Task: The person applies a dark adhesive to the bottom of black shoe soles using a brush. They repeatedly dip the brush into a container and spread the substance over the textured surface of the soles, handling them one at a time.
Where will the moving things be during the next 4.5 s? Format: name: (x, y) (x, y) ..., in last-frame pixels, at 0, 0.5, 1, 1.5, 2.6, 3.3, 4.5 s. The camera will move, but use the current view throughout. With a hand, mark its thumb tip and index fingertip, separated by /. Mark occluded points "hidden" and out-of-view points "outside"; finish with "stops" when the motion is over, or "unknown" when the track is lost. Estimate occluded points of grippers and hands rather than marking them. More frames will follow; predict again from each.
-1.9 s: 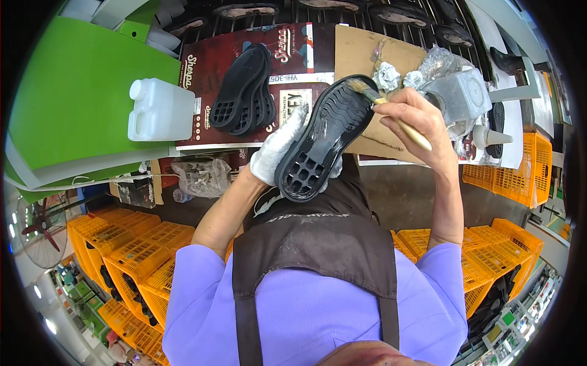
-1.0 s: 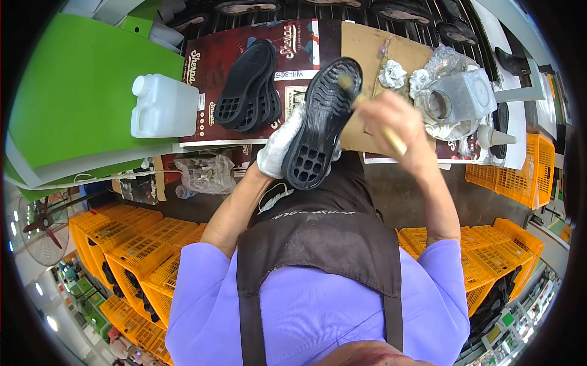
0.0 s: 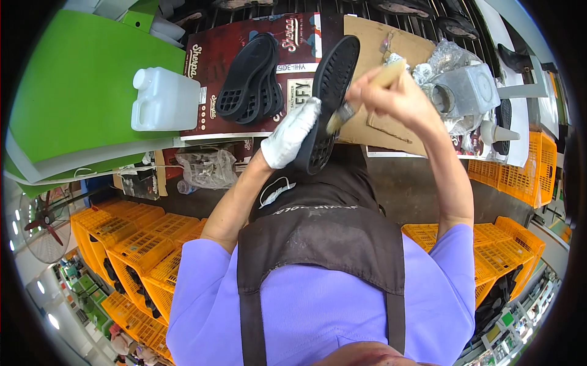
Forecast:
wooden-handled brush: (365, 94) (345, 140) (352, 160) (408, 147) (444, 137) (470, 124) (460, 120)
black shoe sole: (327, 105) (312, 91) (310, 77) (314, 86) hidden hidden hidden
black shoe sole: (246, 76) (246, 76) (246, 76) (246, 76) (246, 76) (224, 50) (352, 95)
left hand: (305, 106)/(322, 105) (287, 85)/(320, 81) (281, 74)/(328, 75) (280, 78)/(325, 78) (278, 5)/outside (218, 58)/(227, 54) (319, 84)/(362, 95)
right hand: (359, 91)/(354, 99) (340, 146)/(334, 135) (345, 168)/(336, 162) (407, 155)/(402, 142) (446, 141)/(441, 132) (467, 119)/(466, 116) (452, 122)/(452, 116)

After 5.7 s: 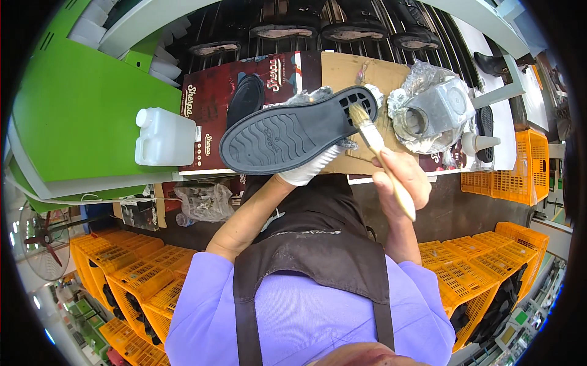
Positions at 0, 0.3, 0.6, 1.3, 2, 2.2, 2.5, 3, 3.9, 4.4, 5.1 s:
wooden-handled brush: (382, 158) (365, 154) (353, 158) (331, 168) (325, 170) (325, 169) (335, 160) (356, 130) (342, 148) (332, 164) (323, 182)
black shoe sole: (298, 133) (301, 137) (302, 139) (311, 139) (330, 145) (332, 149) (331, 159) (331, 160) (313, 158) (302, 148) (297, 137)
left hand: (349, 150)/(332, 103) (348, 154)/(336, 108) (346, 153)/(329, 106) (339, 155)/(336, 115) (343, 183)/(347, 172) (340, 188)/(341, 183) (340, 196)/(346, 186) (326, 201)/(339, 178) (292, 163)/(324, 163) (273, 138)/(314, 145) (269, 122)/(303, 118)
right hand: (366, 175)/(383, 152) (348, 165)/(365, 142) (336, 170)/(353, 144) (315, 176)/(327, 153) (310, 182)/(322, 157) (310, 182)/(320, 156) (322, 168)/(330, 148) (347, 135)/(351, 121) (338, 152)/(333, 140) (323, 171)/(322, 157) (318, 194)/(314, 175)

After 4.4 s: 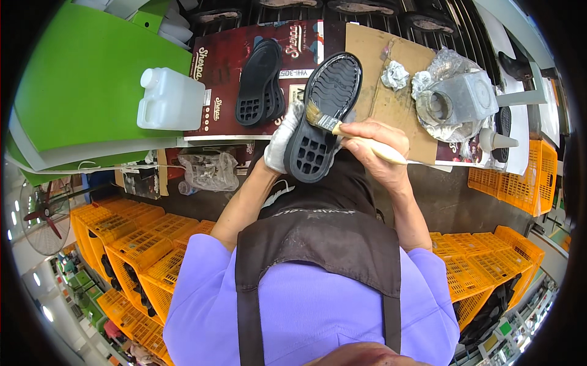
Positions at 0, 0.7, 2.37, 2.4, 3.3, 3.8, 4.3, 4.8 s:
wooden-handled brush: (356, 136) (347, 155) (380, 142) (385, 141) (355, 142) (330, 142) (340, 114) (362, 97)
black shoe sole: (322, 117) (316, 105) (333, 152) (332, 148) (308, 119) (321, 124) (333, 139) (312, 115)
left hand: (291, 104)/(336, 115) (289, 86)/(326, 85) (327, 131)/(348, 135) (326, 125)/(347, 136) (351, 132)/(355, 124) (351, 153)/(351, 143) (347, 172)/(360, 145) (273, 101)/(324, 110)
right hand: (346, 143)/(345, 128) (341, 168)/(337, 146) (388, 153)/(377, 151) (391, 152)/(381, 150) (340, 152)/(349, 132) (318, 150)/(319, 144) (339, 119)/(329, 111) (358, 102)/(353, 89)

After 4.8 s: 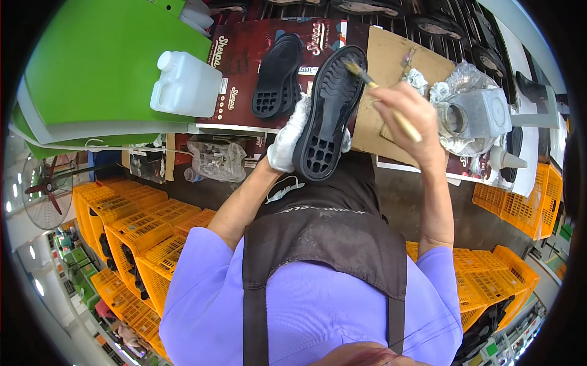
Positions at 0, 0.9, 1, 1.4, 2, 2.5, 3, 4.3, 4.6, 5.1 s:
wooden-handled brush: (382, 101) (354, 149) (372, 113) (368, 129) (351, 160) (354, 133) (464, 123) (469, 147) (467, 131) (476, 140)
black shoe sole: (330, 113) (325, 115) (328, 122) (323, 111) (320, 111) (322, 109) (342, 86) hidden hidden hidden
black shoe sole: (276, 75) (276, 75) (276, 75) (276, 75) (276, 75) (276, 75) (276, 75) (277, 57) (275, 62) (351, 89)
left hand: (293, 95)/(342, 110) (291, 96)/(326, 104) (297, 101)/(336, 119) (301, 102)/(330, 109) (293, 95)/(329, 107) (302, 98)/(331, 101) (307, 74)/(355, 84) (279, 78)/(245, 44) (263, 76)/(286, 63) (323, 79)/(368, 89)
right hand: (378, 106)/(374, 92) (356, 159)/(346, 151) (372, 121)/(364, 110) (360, 132)/(355, 125) (351, 169)/(339, 163) (348, 141)/(343, 130) (469, 131)/(465, 119) (467, 142)/(463, 136) (461, 123)/(463, 124) (473, 129)/(472, 129)

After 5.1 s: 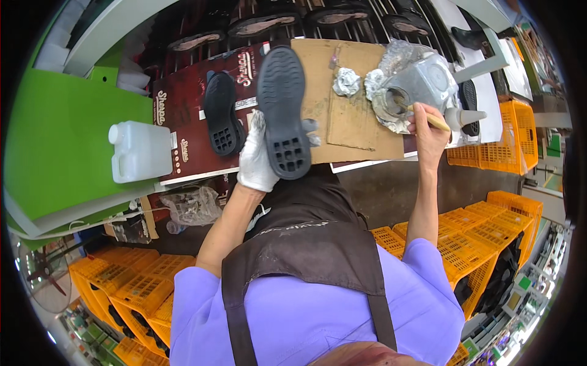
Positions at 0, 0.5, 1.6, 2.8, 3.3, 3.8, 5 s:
wooden-handled brush: (423, 114) (421, 121) (415, 129) (347, 145) (334, 155) (323, 162) (310, 166)
black shoe sole: (283, 113) (305, 114) (273, 114) (284, 135) (288, 136) (290, 136) (308, 139)
left hand: (253, 114)/(298, 107) (274, 120)/(315, 117) (320, 129)/(292, 86) (326, 144)/(315, 103) (326, 148)/(307, 101) (312, 149)/(298, 103) (316, 165)/(320, 156)
right hand: (416, 105)/(416, 105) (416, 119)/(415, 113) (418, 129)/(414, 117) (331, 146)/(344, 135) (318, 156)/(331, 143) (308, 164)/(321, 152) (301, 171)/(303, 158)

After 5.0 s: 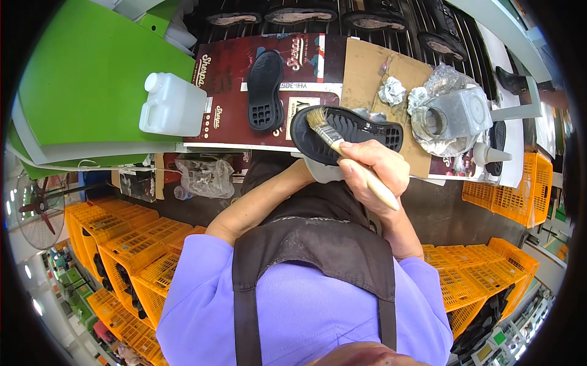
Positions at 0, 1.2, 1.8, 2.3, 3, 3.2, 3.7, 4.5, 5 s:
wooden-handled brush: (351, 157) (381, 111) (368, 125) (357, 145) (345, 161) (346, 162) (347, 159) (348, 157) (356, 158)
black shoe sole: (347, 135) (344, 145) (331, 141) (324, 133) (312, 120) (311, 122) (321, 138) (335, 164) (334, 173)
left hand: (348, 161)/(354, 154) (333, 164)/(347, 149) (311, 139)/(342, 149) (296, 121)/(331, 129) (288, 104)/(324, 97) (289, 103)/(323, 97) (333, 149)/(336, 117) (327, 144)/(342, 150) (330, 149)/(341, 163)
right hand: (341, 160)/(346, 148) (372, 111)/(371, 104) (359, 129)/(358, 120) (347, 150)/(346, 137) (336, 168)/(337, 156) (338, 172)/(337, 158) (347, 172)/(339, 157) (361, 173)/(343, 163) (369, 176)/(354, 169)

